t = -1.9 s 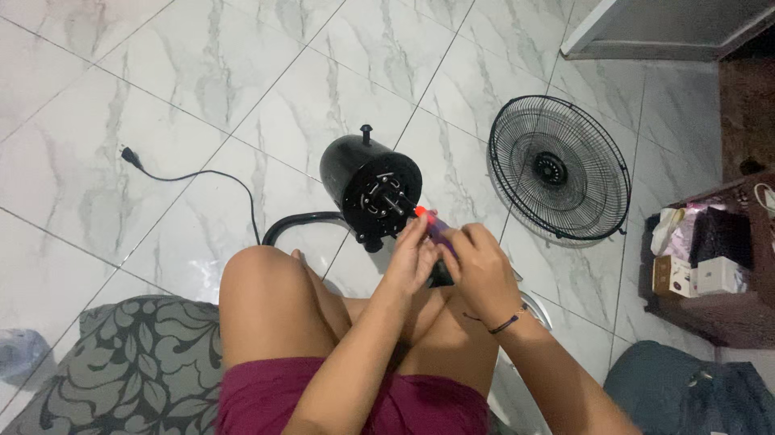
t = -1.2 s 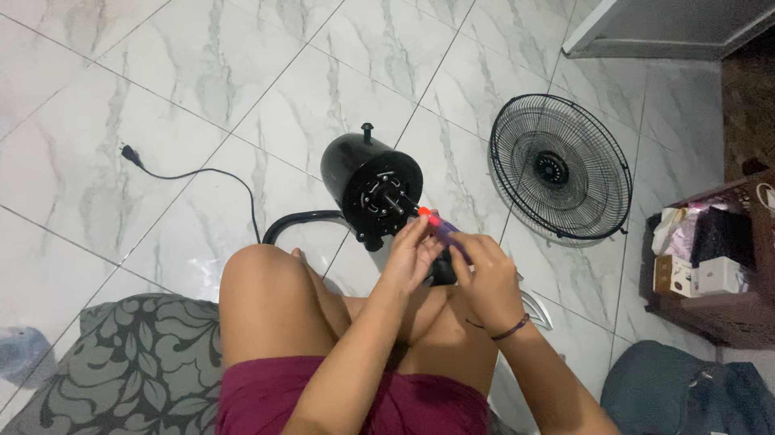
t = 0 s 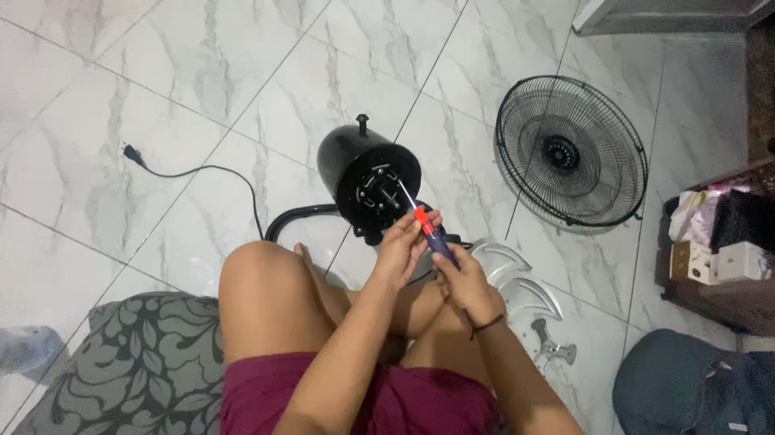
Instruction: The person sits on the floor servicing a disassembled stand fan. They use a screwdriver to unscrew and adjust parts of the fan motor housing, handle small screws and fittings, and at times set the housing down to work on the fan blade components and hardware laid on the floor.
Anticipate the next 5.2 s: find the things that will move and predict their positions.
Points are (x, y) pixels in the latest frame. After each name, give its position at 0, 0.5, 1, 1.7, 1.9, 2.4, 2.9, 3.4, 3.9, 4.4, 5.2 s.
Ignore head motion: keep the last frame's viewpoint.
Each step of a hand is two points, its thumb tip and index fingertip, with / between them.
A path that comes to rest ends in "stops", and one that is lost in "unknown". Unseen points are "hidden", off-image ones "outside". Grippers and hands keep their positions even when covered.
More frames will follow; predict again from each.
orange and purple screwdriver: (424, 220) (475, 266) (409, 312) (340, 275) (339, 279) (343, 281) (347, 291) (352, 293) (349, 286) (324, 249) (555, 285)
small metal screw: hidden hidden hidden hidden hidden hidden hidden hidden (292, 289) (299, 253) hidden
left hand: (418, 218)/(427, 206) (365, 270)/(372, 258) (336, 253)/(342, 249) (301, 276)/(306, 265) (307, 290)/(317, 280) (309, 293)/(316, 285) (306, 304)/(316, 291) (311, 333)/(316, 306) (292, 283)/(293, 280) (294, 250)/(295, 241) (516, 289)/(535, 264)
right hand: (435, 256)/(434, 251) (466, 291)/(470, 279) (398, 316)/(403, 304) (324, 284)/(325, 277) (323, 288)/(326, 282) (324, 286)/(326, 276) (329, 297)/(329, 287) (335, 310)/(333, 293) (331, 298)/(329, 283) (303, 257)/(305, 250) (522, 284)/(520, 277)

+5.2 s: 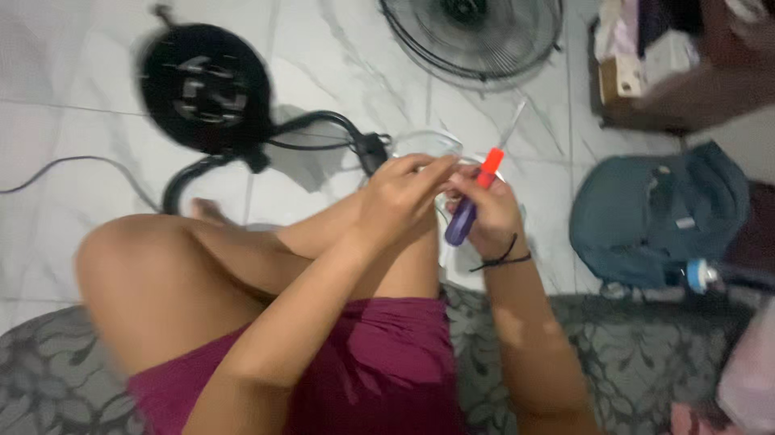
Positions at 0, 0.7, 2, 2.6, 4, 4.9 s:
orange and purple screwdriver: (489, 169) (481, 268) (458, 292) (458, 279) (459, 273) (449, 283)
left hand: (448, 189)/(455, 156) (425, 253)/(426, 235) (415, 268)/(414, 252) (416, 269)/(415, 250) (415, 267)/(414, 249) (419, 263)/(417, 245)
right hand: (458, 181)/(454, 174) (460, 263)/(463, 265) (441, 289)/(449, 286) (445, 270)/(453, 273) (446, 269)/(450, 263) (438, 283)/(447, 280)

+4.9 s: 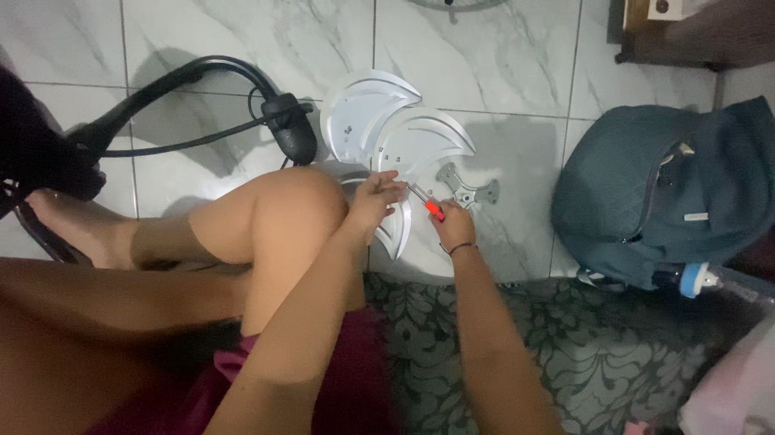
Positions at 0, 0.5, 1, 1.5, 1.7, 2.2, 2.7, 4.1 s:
orange and purple screwdriver: (435, 210) (452, 201) (446, 192) (428, 70) (383, 26) outside (276, 8) (290, 5)
black fan motor housing on stand: (24, 139) (24, 139) (24, 139) (24, 139) (24, 139) (24, 139) outside outside
small metal screw: hidden hidden hidden hidden (339, 47) (239, 26) (242, 39) hidden
left hand: (401, 192)/(399, 170) (411, 185)/(410, 161) (416, 169)/(418, 148) (358, 81)/(352, 55) (317, 59)/(316, 37) (170, 99)/(144, 85) (99, 70)/(85, 39) (99, 46)/(84, 15)
right hand: (423, 211)/(433, 206) (438, 200)/(443, 191) (433, 187)/(445, 183) (393, 64)/(403, 64) (342, 36)/(358, 34) (249, 23)/(245, 17) (249, 36)/(250, 31) (258, 14)/(263, 21)

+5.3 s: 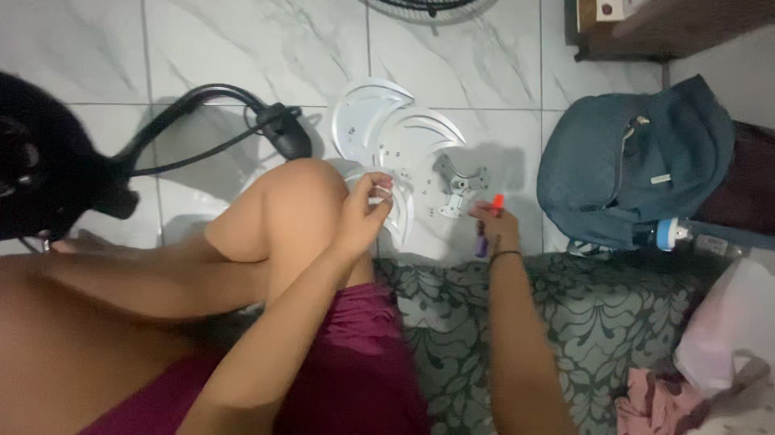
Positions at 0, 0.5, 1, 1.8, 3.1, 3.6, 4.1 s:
orange and purple screwdriver: (496, 205) (431, 217) (465, 222) (486, 239) (452, 216) (445, 203) (418, 193)
three-armed metal blade hub: (459, 185) (459, 185) (452, 200) (480, 210) (476, 197) stops
left hand: (389, 199)/(390, 177) (378, 199)/(381, 187) (363, 213)/(366, 200) (369, 210)/(372, 196) (366, 206)/(369, 195) (383, 206)/(383, 192) (403, 210)/(400, 207)
right hand: (468, 207)/(473, 203) (418, 213)/(423, 212) (445, 211)/(456, 224) (467, 228)/(469, 232) (435, 208)/(440, 218) (423, 207)/(427, 204) (398, 208)/(401, 201)

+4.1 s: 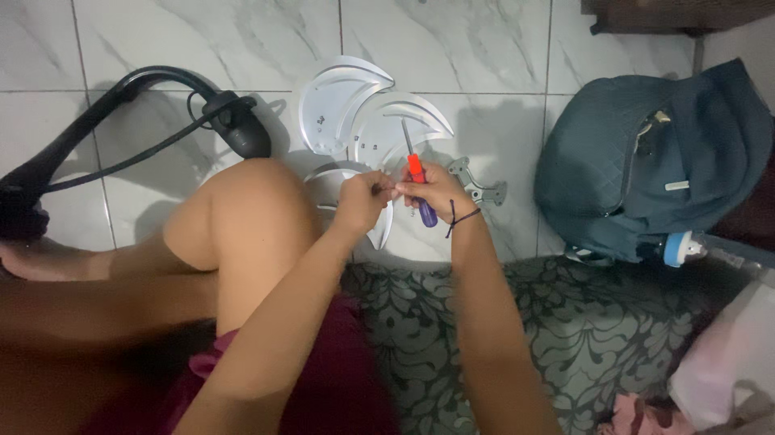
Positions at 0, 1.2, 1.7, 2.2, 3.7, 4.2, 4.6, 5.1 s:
orange and purple screwdriver: (417, 169) (434, 189) (438, 187) (435, 187) outside outside outside (237, 34)
black fan motor housing on stand: (12, 211) (12, 211) (12, 211) (12, 211) (12, 211) outside outside outside
small metal screw: (395, 186) (401, 196) (403, 195) (405, 199) hidden hidden hidden (189, 68)
left hand: (400, 188)/(396, 184) (401, 196)/(404, 182) (405, 197)/(408, 189) (404, 200)/(407, 196) (56, 108)/(47, 103) (110, 41)/(108, 32) (134, 113)/(127, 105) (192, 83)/(183, 74)
right hand: (395, 185)/(398, 178) (406, 197)/(415, 186) (408, 199)/(417, 189) (404, 201)/(415, 187) outside outside (247, 12)/(252, 1) (212, 66)/(206, 60)

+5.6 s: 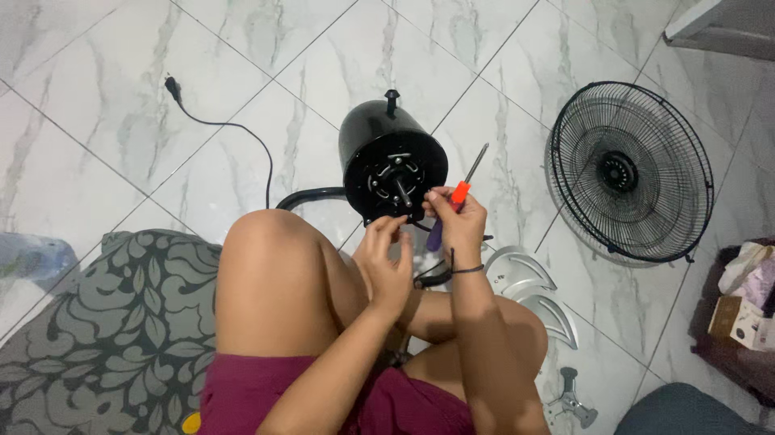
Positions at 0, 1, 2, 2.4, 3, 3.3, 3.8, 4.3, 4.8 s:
orange and purple screwdriver: (459, 196) (467, 201) (457, 196) (452, 195) (454, 194) (456, 195) (455, 196) (453, 199) (439, 199)
black fan motor housing on stand: (392, 161) (392, 161) (391, 164) (388, 163) (389, 163) (390, 163) (388, 162) (385, 164) (378, 165)
left hand: (406, 235)/(403, 222) (405, 238)/(404, 225) (430, 186)/(425, 182) (421, 153)/(427, 154) (419, 172)/(424, 173) (425, 181)/(418, 184) (429, 173)/(435, 162) (427, 174)/(440, 127) (408, 166)/(417, 136)

